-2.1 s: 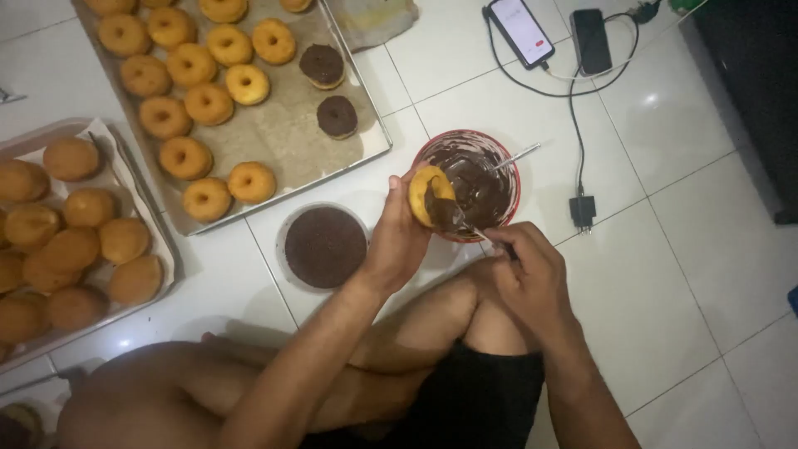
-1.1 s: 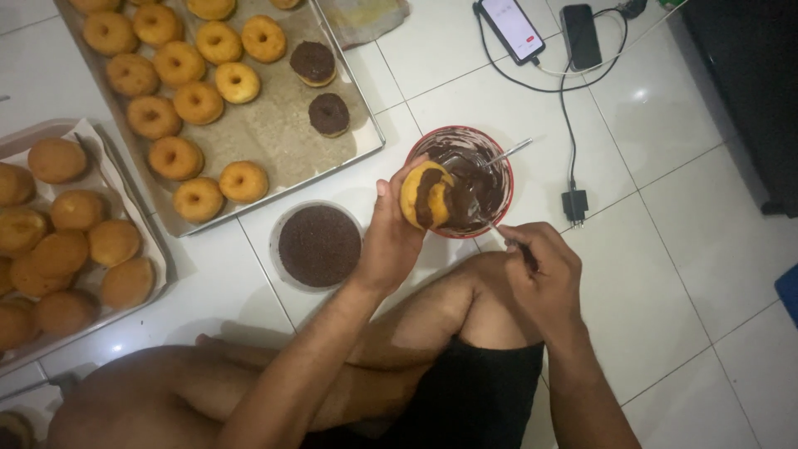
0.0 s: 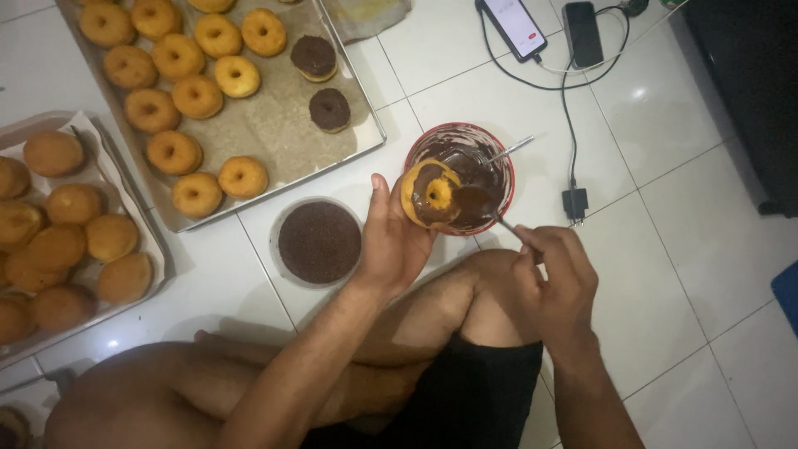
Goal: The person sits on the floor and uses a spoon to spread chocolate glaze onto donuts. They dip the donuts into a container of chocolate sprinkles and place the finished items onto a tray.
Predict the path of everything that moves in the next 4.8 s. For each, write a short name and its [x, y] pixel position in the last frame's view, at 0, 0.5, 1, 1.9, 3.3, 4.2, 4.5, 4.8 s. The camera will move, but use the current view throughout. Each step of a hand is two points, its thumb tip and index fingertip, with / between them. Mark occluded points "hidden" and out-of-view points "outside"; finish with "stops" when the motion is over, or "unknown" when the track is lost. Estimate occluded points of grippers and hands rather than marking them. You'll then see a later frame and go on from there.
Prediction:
ring donut: [431, 195] [437, 206] [442, 207] [429, 244] [441, 199] stops
metal spoon: [505, 223] [502, 211] [509, 204] [492, 223] [511, 224] [503, 208] [510, 202] [501, 207]
left hand: [369, 175]/[434, 152] [374, 172]/[457, 167] [377, 174]/[457, 171] [391, 160]/[468, 221] [373, 165]/[446, 157] [377, 175]/[446, 163] [384, 180]/[442, 157] [387, 187]/[445, 157]
right hand: [532, 242]/[520, 233] [539, 227]/[523, 216] [548, 222]/[534, 211] [541, 222]/[519, 223] [542, 235]/[532, 225] [527, 220]/[519, 209] [538, 218]/[528, 210] [527, 221]/[513, 213]

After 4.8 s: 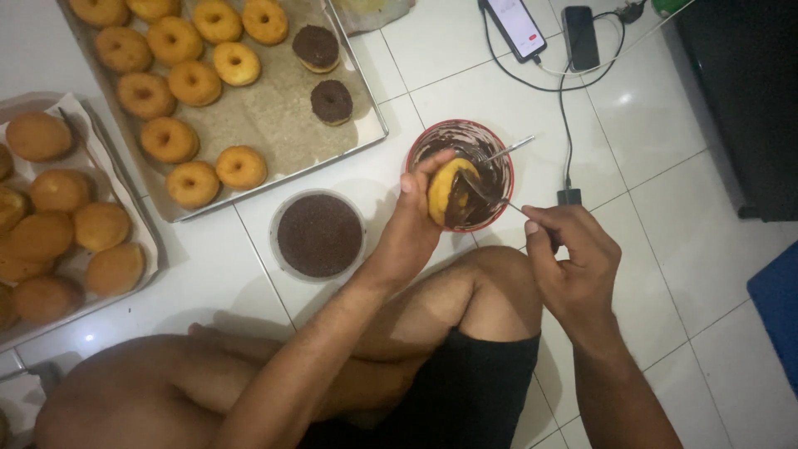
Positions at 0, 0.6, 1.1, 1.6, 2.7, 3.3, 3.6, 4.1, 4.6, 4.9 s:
metal spoon: [509, 203] [499, 221] [508, 207] [509, 204] [517, 202] [537, 201] [539, 195] [548, 196] [534, 205] [528, 209]
left hand: [398, 181]/[454, 152] [377, 170]/[440, 142] [393, 171]/[442, 145] [403, 189]/[438, 144] [406, 193]/[460, 159] [413, 189]/[458, 160] [414, 200]/[454, 159] [395, 186]/[456, 158] [390, 188]/[457, 156] [386, 182]/[462, 156]
right hand: [535, 217]/[521, 209] [530, 228]/[519, 222] [536, 218]/[528, 211] [534, 220]/[526, 211] [549, 215]/[542, 200] [564, 213]/[570, 201] [564, 210]/[570, 198] [572, 214]/[581, 199] [570, 222]/[556, 214] [566, 226]/[553, 217]

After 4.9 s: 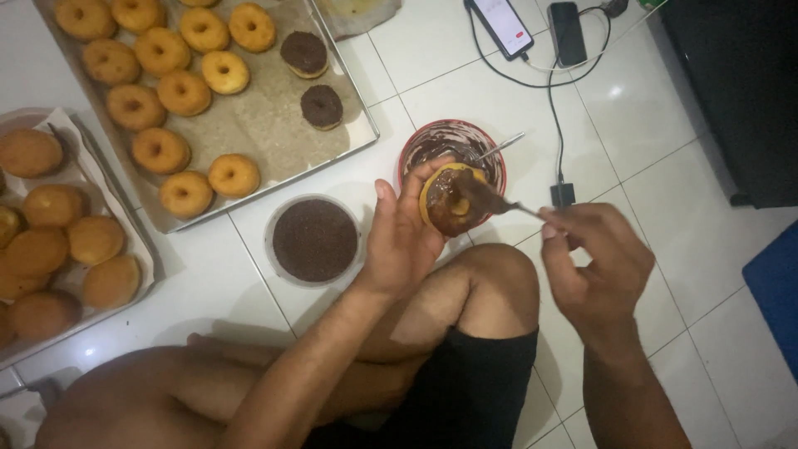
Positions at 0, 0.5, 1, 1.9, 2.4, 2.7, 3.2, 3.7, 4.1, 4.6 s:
ring donut: [454, 200] [452, 202] [452, 200] [454, 201] [450, 195] [449, 193] [450, 200] [453, 211] [445, 226] [445, 231]
metal spoon: [517, 207] [519, 209] [537, 210] [523, 226] [501, 237] [503, 230] [509, 228] [513, 222] [508, 244] [501, 238]
left hand: [375, 186]/[450, 157] [369, 186]/[451, 156] [373, 183]/[449, 161] [370, 162]/[465, 162] [382, 163]/[460, 168] [382, 162]/[459, 160] [382, 160]/[463, 165] [392, 160]/[474, 178] [382, 157]/[474, 206] [387, 159]/[474, 211]
right hand: [555, 222]/[542, 213] [551, 223]/[537, 212] [561, 228]/[570, 216] [558, 231]/[552, 224] [539, 244]/[538, 239] [540, 241]/[538, 234] [537, 238]/[535, 227] [545, 234]/[546, 224] [538, 245]/[538, 234] [533, 240]/[530, 229]

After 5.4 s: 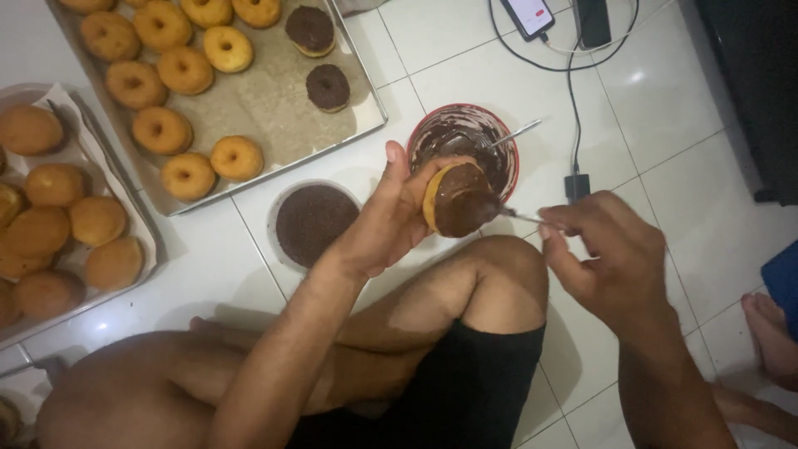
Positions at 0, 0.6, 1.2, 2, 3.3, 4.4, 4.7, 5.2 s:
ring donut: [458, 198] [458, 193] [454, 197] [461, 192] [462, 193] [459, 215] [462, 217] [464, 205]
metal spoon: [514, 215] [510, 222] [564, 204] [537, 214] [531, 215] [519, 242] [520, 240] [513, 238]
left hand: [388, 145]/[477, 161] [395, 149]/[471, 150] [373, 137]/[477, 164] [374, 152]/[476, 152] [379, 160]/[477, 154] [386, 144]/[485, 183] [389, 145]/[484, 187] [392, 146]/[487, 174]
right hand: [546, 225]/[544, 218] [543, 231]/[537, 225] [592, 220]/[598, 211] [565, 230]/[563, 218] [562, 231]/[558, 222] [552, 254]/[556, 240] [556, 248]/[556, 236] [545, 249]/[549, 236]

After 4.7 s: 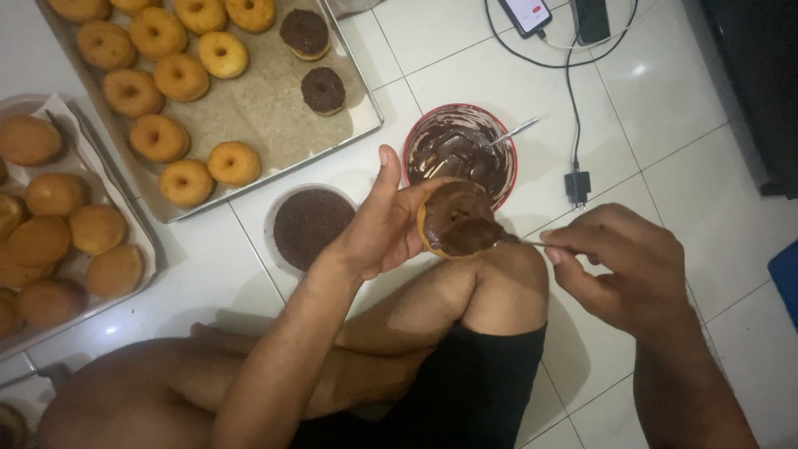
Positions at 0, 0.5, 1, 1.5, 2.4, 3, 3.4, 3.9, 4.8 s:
ring donut: [456, 220] [458, 207] [457, 193] [457, 176] [444, 169] [437, 175] [442, 176] [441, 175] [438, 184]
metal spoon: [516, 241] [510, 238] [525, 214] [516, 213] [561, 174] [522, 198] [516, 203] [499, 217] [508, 215]
left hand: [380, 148]/[479, 188] [383, 150]/[481, 175] [382, 152]/[468, 159] [389, 171]/[446, 134] [374, 162]/[430, 122] [334, 164]/[430, 121] [340, 170]/[432, 122] [345, 176]/[425, 122] [341, 190]/[438, 140]
right hand: [553, 248]/[553, 236] [541, 249]/[545, 237] [552, 234]/[557, 219] [544, 233]/[548, 220] [572, 191]/[577, 181] [550, 224]/[545, 215] [534, 229]/[528, 218] [509, 231]/[509, 219] [532, 234]/[532, 229]

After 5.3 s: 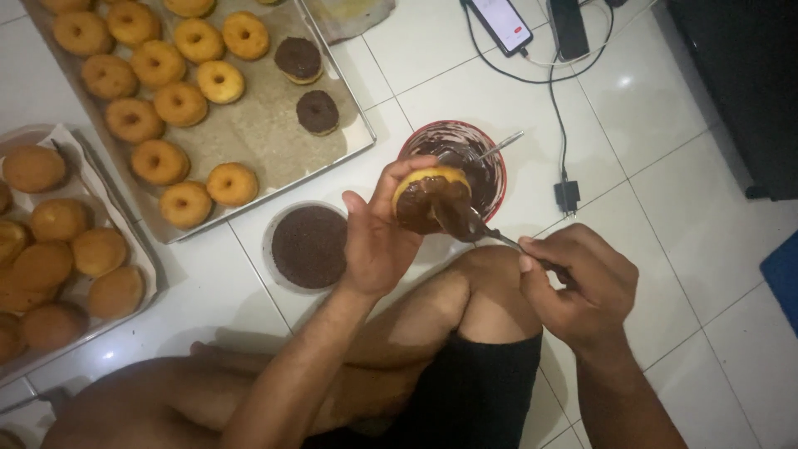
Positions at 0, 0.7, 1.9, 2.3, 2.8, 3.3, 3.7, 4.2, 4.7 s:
ring donut: [431, 200] [436, 204] [378, 235] [370, 285] [339, 251] [298, 256] [303, 251] [303, 260] [323, 243]
metal spoon: [499, 237] [501, 237] [474, 216] [485, 227] stops
left hand: [335, 198]/[435, 160] [342, 192]/[448, 168] [289, 224]/[366, 192] [295, 296]/[350, 256] [114, 248]/[195, 195] [118, 198]/[195, 170] [104, 195]/[189, 166] [93, 192]/[179, 164] [129, 187]/[217, 178]
right hand: [522, 243]/[521, 241] [526, 246]/[521, 241] [467, 229]/[460, 208] [409, 279]/[398, 261] [351, 252]/[352, 228] [310, 270]/[314, 274] [315, 269]/[314, 270] [314, 262]/[309, 246] [345, 237]/[334, 221]

